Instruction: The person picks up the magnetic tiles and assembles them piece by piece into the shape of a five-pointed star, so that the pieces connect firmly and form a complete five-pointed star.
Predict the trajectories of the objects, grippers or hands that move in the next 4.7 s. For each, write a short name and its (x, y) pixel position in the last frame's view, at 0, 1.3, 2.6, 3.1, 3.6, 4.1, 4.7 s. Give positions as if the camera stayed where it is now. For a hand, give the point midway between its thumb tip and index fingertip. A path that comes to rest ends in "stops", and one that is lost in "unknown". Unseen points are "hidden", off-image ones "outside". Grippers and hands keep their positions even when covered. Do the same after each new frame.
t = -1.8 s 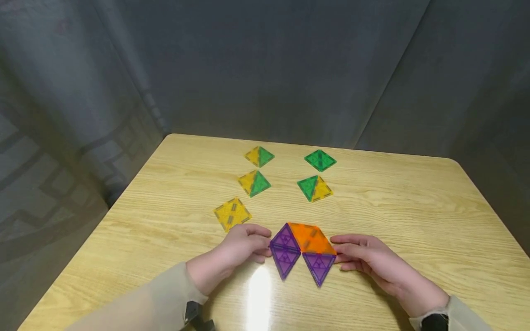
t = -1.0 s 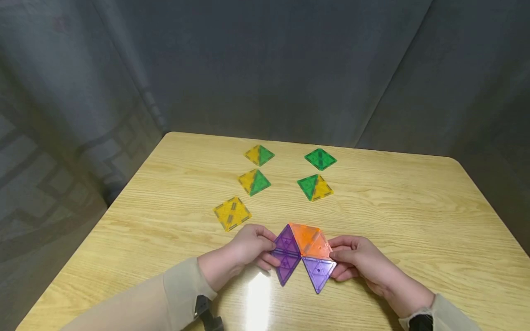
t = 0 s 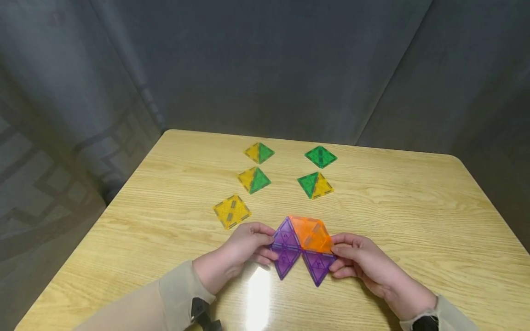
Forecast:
purple and orange magnetic tile base: (302, 248) (302, 246) (298, 242) (299, 242) (285, 256) stops
left hand: (278, 240) (277, 240) (279, 243) (280, 242) (278, 243) (264, 231) (202, 198)
right hand: (332, 249) (330, 250) (326, 255) (328, 253) (336, 251) (345, 238) (273, 202)

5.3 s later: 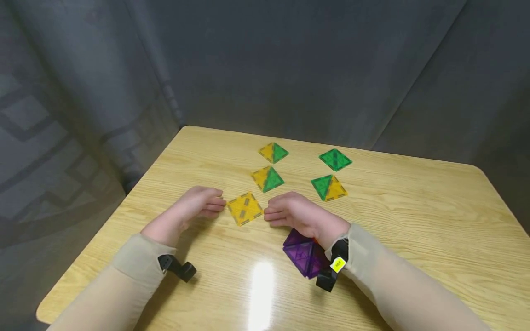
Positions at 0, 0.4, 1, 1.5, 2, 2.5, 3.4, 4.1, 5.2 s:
yellow magnetic tile pair: (244, 209) (242, 211) (241, 213) (245, 218) (247, 218) (268, 203) (311, 202) (321, 222) (319, 218)
left hand: (222, 195) (225, 201) (228, 206) (236, 210) (238, 210) (253, 202) (295, 194) (307, 215) (310, 211)
right hand: (273, 205) (270, 206) (267, 209) (259, 214) (260, 217) (286, 203) (337, 201) (342, 222) (333, 216)

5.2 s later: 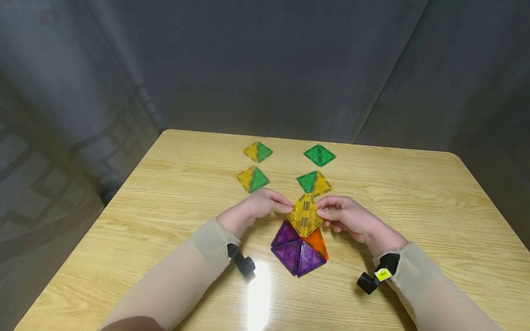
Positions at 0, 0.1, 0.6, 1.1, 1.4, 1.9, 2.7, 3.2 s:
left hand: (297, 209) (297, 209) (297, 212) (294, 215) (294, 215) (294, 215) (235, 173) (234, 169)
right hand: (319, 213) (319, 213) (318, 215) (316, 218) (317, 220) (318, 218) (328, 184) (285, 173)

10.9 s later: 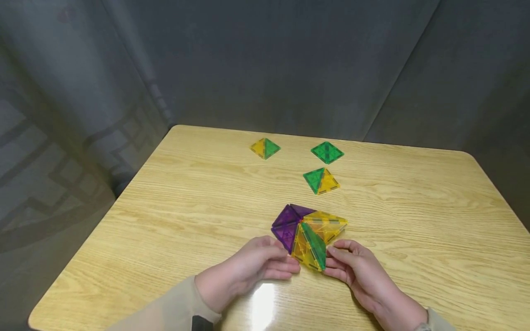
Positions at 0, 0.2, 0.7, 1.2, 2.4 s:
purple and orange magnetic tile base: (290, 223) (290, 223) (290, 223) (291, 223) (305, 226)
yellow magnetic tile pair: (326, 225) (326, 225) (326, 225) (323, 215) (333, 212)
yellow and green magnetic tile pair: (310, 246) (310, 247) (310, 247) (318, 240) (338, 241)
left hand: (291, 255) (288, 254) (265, 235) (258, 223) unknown
right hand: (335, 248) (336, 248) (353, 222) (342, 203) unknown

